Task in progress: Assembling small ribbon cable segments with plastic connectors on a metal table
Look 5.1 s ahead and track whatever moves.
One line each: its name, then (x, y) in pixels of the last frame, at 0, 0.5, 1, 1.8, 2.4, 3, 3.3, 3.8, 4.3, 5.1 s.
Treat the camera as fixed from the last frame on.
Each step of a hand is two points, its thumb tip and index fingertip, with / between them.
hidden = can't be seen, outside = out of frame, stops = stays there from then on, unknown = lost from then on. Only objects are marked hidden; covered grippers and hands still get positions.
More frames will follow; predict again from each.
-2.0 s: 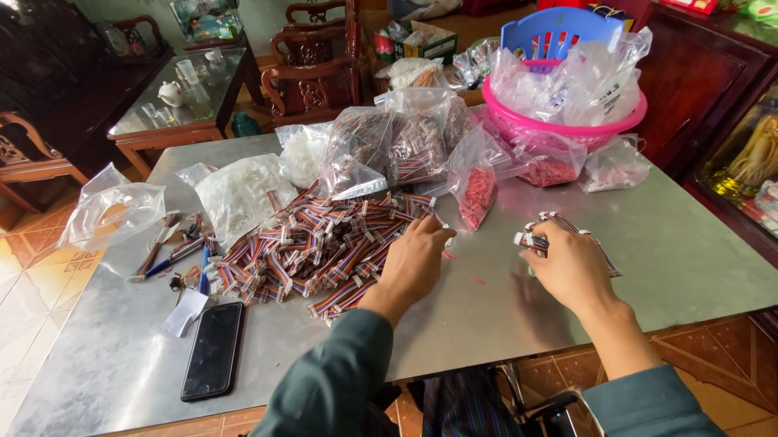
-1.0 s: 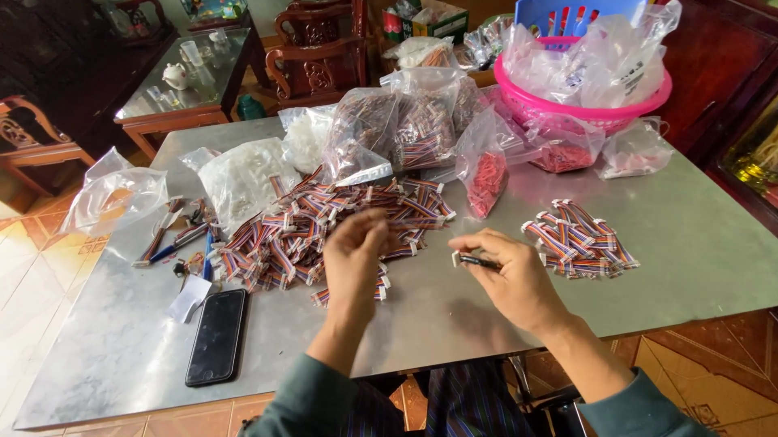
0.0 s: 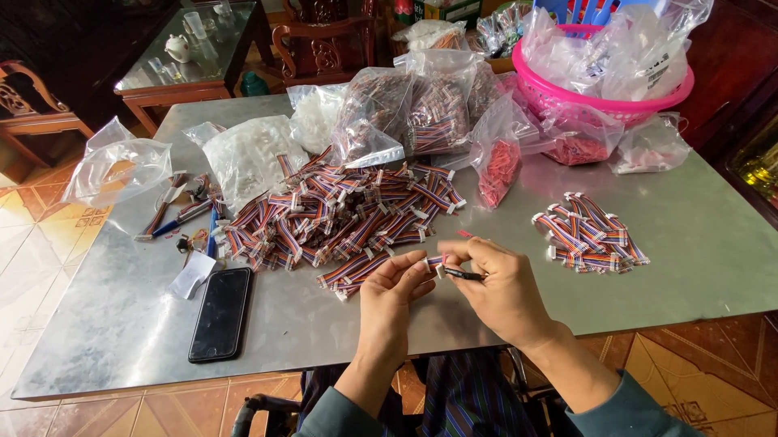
black tool with white connector tip: (459, 273) (450, 282) (455, 269) (460, 263) (486, 232) (489, 238) (494, 251) (454, 284) (444, 285) (451, 276)
left hand: (423, 265)/(425, 256) (424, 268)/(427, 259) (424, 267)/(425, 259) (439, 261)/(443, 256) (368, 215)/(376, 206) (409, 202)/(411, 184) (416, 225)/(423, 218) (421, 264)/(420, 253) (420, 266)/(425, 255) (416, 261)/(417, 253)
right hand: (451, 272)/(438, 252) (431, 279)/(426, 261) (446, 270)/(454, 282) (451, 270)/(453, 263) (481, 236)/(476, 230) (485, 245)/(477, 239) (483, 253)/(472, 242) (455, 265)/(441, 249) (427, 281)/(422, 257) (441, 273)/(435, 251)

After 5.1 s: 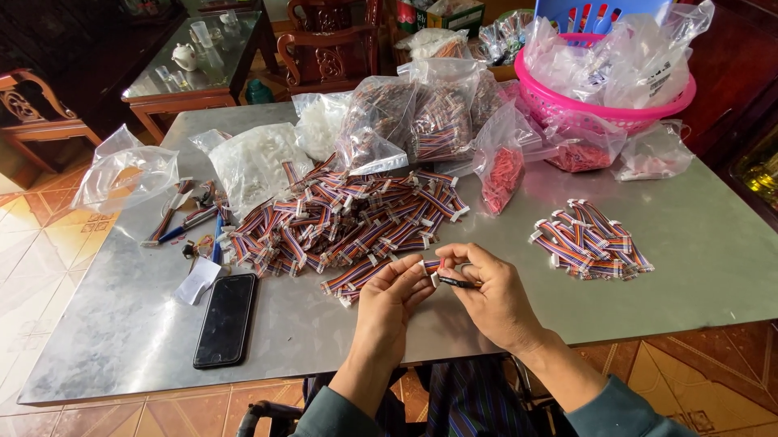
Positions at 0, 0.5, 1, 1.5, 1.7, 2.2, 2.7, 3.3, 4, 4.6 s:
black tool with white connector tip: (455, 282) (445, 286) (462, 268) (448, 276) (450, 275) (453, 269) (572, 228) (455, 256) (455, 285) (444, 289)
striped ribbon cable segment: (432, 266) (430, 273) (436, 267) (436, 274) (434, 276) (441, 270) (546, 236) hidden hidden hidden
left hand: (419, 267)/(420, 259) (425, 271)/(430, 263) (427, 266)/(427, 258) (438, 272)/(437, 263) (434, 273)/(433, 262) (441, 272)/(439, 261) (370, 270)/(363, 261) (358, 250)/(378, 228) (406, 278)/(404, 264) (420, 275)/(421, 265)
right hand: (445, 279)/(439, 257) (433, 284)/(427, 263) (450, 268)/(447, 276) (447, 273)/(457, 289) (447, 272)/(460, 290) (445, 274)/(452, 273) (541, 238)/(565, 223) (457, 261)/(457, 259) (439, 282)/(424, 270) (426, 288)/(416, 268)

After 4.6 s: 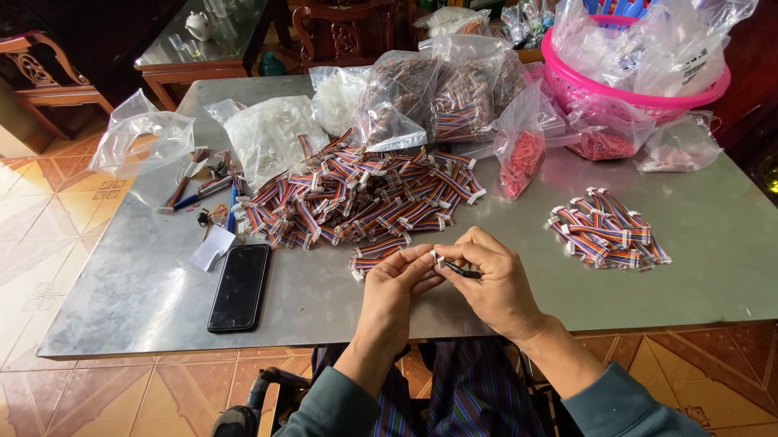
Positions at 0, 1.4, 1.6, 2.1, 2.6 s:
black tool with white connector tip: (457, 268) (456, 250) (449, 250) (503, 234) (529, 230)
striped ribbon cable segment: (435, 259) (440, 248) (440, 246) (493, 235) hidden
left hand: (433, 254)/(433, 244) (438, 244)/(436, 233) (438, 246)/(439, 236) (440, 254)/(436, 238) (437, 236)/(444, 222)
right hand: (439, 267)/(430, 246) (450, 245)/(471, 270) (446, 244)/(462, 267) (497, 243)/(498, 240) (521, 235)/(522, 230)

